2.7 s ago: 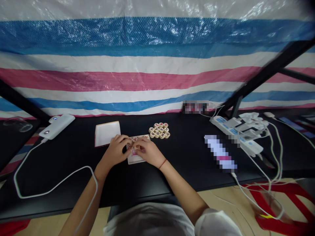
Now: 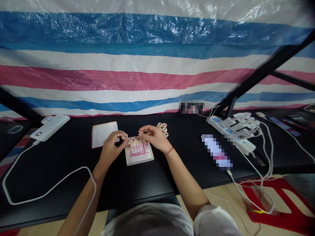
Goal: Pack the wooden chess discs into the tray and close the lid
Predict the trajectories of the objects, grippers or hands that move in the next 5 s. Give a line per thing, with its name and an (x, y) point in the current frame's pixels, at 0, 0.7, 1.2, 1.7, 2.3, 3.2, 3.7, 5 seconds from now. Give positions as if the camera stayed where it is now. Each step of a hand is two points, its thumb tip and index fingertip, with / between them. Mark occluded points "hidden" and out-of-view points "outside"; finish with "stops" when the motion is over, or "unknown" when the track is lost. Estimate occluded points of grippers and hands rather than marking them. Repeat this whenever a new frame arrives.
wooden chess disc: (126, 137) (135, 145) hidden hidden hidden hidden hidden hidden
wooden chess disc: (141, 134) (149, 133) (142, 145) (137, 148) (134, 147) (134, 146) (134, 146) hidden
wooden chess disc: (160, 125) (160, 125) (160, 125) (160, 125) (160, 125) (160, 125) (159, 124) (134, 135)
left hand: (126, 139)/(126, 138) (134, 146)/(135, 146) (137, 150)/(136, 146) (135, 150)/(135, 140) (132, 148)/(134, 139) (135, 147)/(139, 138) (136, 147)/(139, 138) (133, 137)/(132, 137)
right hand: (139, 134)/(140, 132) (147, 133)/(148, 131) (142, 148)/(140, 144) (140, 151)/(136, 149) (136, 150)/(134, 150) (163, 125)/(161, 123) (158, 127)/(157, 124) (149, 132)/(150, 129)

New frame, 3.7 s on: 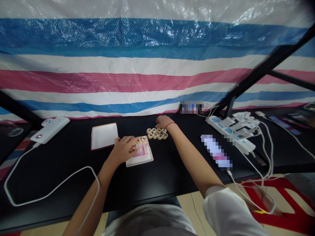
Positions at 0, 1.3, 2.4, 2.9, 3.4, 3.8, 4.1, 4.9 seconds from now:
wooden chess disc: (158, 125) (133, 136) hidden hidden hidden hidden hidden hidden
wooden chess disc: hidden (149, 132) (142, 148) (139, 147) (139, 146) (140, 145) hidden hidden
wooden chess disc: (164, 126) (164, 126) (164, 126) (164, 126) (164, 126) (164, 126) (162, 126) (143, 135)
left hand: (136, 148)/(139, 139) (132, 139)/(132, 138) (139, 148)/(140, 141) (138, 148)/(140, 140) (138, 149)/(140, 141) (141, 149)/(144, 139) (140, 148)/(144, 140) (140, 140)/(143, 134)
right hand: (158, 128)/(156, 125) (148, 133)/(149, 130) (143, 150)/(143, 150) (141, 150)/(139, 148) (141, 149)/(140, 146) (165, 126)/(165, 124) (161, 126)/(164, 124) (143, 138)/(143, 133)

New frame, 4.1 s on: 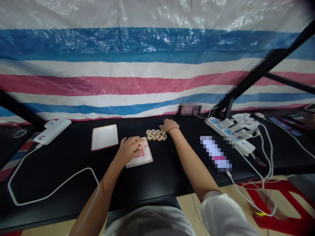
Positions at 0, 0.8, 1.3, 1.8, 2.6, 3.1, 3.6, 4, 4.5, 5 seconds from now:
wooden chess disc: (161, 127) (143, 136) (144, 148) hidden hidden hidden hidden hidden hidden hidden
wooden chess disc: hidden (144, 136) (157, 129) (153, 138) (145, 145) stops
wooden chess disc: (148, 132) (148, 132) (148, 132) (148, 132) (148, 132) (147, 131) (147, 132) (138, 135) (131, 144) (129, 151)
left hand: (140, 149)/(143, 141) (140, 141)/(142, 135) (145, 149)/(144, 149) (146, 149)/(146, 145) (141, 149)/(140, 137) (140, 149)/(138, 134) (137, 158)/(136, 142) (132, 148)/(131, 135) (131, 147)/(132, 142) (130, 151)/(128, 150)
right hand: (160, 127)/(164, 126) (142, 139)/(143, 134) (155, 129)/(155, 127) (154, 139)/(152, 136) (147, 148)/(144, 146) (147, 130)/(148, 129) (146, 133)/(146, 130) (137, 132)/(137, 130) (133, 142)/(134, 138) (144, 132)/(145, 131)

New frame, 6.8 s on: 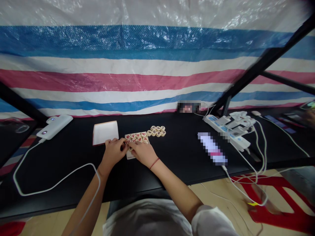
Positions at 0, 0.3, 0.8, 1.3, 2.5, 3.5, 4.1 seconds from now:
wooden chess disc: (153, 128) (153, 128) (153, 128) (152, 127) (135, 147) hidden hidden
wooden chess disc: hidden hidden hidden hidden (146, 129) (137, 148) (136, 146)
left hand: (126, 145)/(127, 143) (125, 145)/(126, 144) (127, 136)/(128, 136) (127, 134)/(129, 133) (136, 149)/(136, 148) (132, 146)/(132, 145) (132, 145)/(133, 146)
right hand: (133, 149)/(130, 146) (132, 149)/(129, 146) (151, 127)/(151, 124) (151, 130)/(150, 127) (146, 129)/(146, 127) (137, 150)/(137, 149) (137, 149)/(135, 146)

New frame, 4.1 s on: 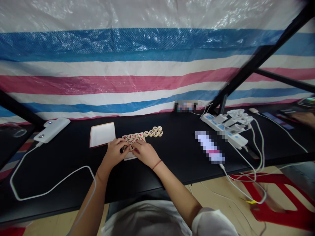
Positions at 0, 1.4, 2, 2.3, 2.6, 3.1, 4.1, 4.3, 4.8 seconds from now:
wooden chess disc: (155, 129) (153, 126) (139, 133) (128, 133) (137, 144) hidden hidden hidden hidden
wooden chess disc: hidden hidden hidden (146, 129) (148, 128) (149, 130) (137, 148) stops
left hand: (128, 146)/(129, 147) (131, 135)/(133, 135) (135, 138)/(138, 133) (130, 135)/(130, 133) (138, 146)/(137, 144) (140, 151)/(140, 152) (133, 145)/(136, 137) (133, 145)/(136, 137) (138, 148)/(137, 136)
right hand: (133, 150)/(131, 147) (155, 129)/(151, 126) (137, 136)/(136, 130) (144, 131)/(145, 128) (147, 129)/(148, 127) (147, 132)/(148, 128) (137, 151)/(138, 149) (139, 150)/(138, 147) (145, 145)/(143, 140)

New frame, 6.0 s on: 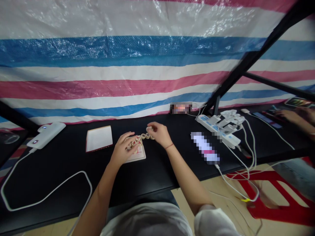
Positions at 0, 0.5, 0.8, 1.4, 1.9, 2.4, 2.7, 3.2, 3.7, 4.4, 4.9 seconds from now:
wooden chess disc: (150, 129) (138, 139) (132, 140) (135, 143) (136, 147) hidden hidden hidden hidden hidden hidden
wooden chess disc: hidden hidden (147, 134) (153, 134) (154, 134) (154, 134) (153, 134) (146, 147) (141, 148) (139, 145) hidden
wooden chess disc: (143, 136) (143, 136) (143, 136) (143, 136) (143, 136) (143, 136) (143, 136) (143, 136) (143, 136) (142, 135) (130, 141)
left hand: (137, 145)/(138, 137) (136, 142)/(138, 138) (131, 140)/(132, 138) (134, 144)/(135, 144) (138, 148)/(138, 147) (142, 152)/(141, 153) (142, 152)/(139, 153) (137, 153)/(137, 139) (135, 152)/(135, 140) (135, 150)/(134, 135) (130, 145)/(132, 138)
right hand: (149, 129)/(147, 127) (138, 140)/(138, 138) (147, 134)/(148, 133) (154, 130)/(153, 131) (157, 130)/(155, 131) (156, 131)/(155, 131) (156, 131)/(154, 131) (145, 151)/(142, 147) (141, 151)/(137, 148) (143, 137)/(138, 134) (129, 143)/(129, 137)

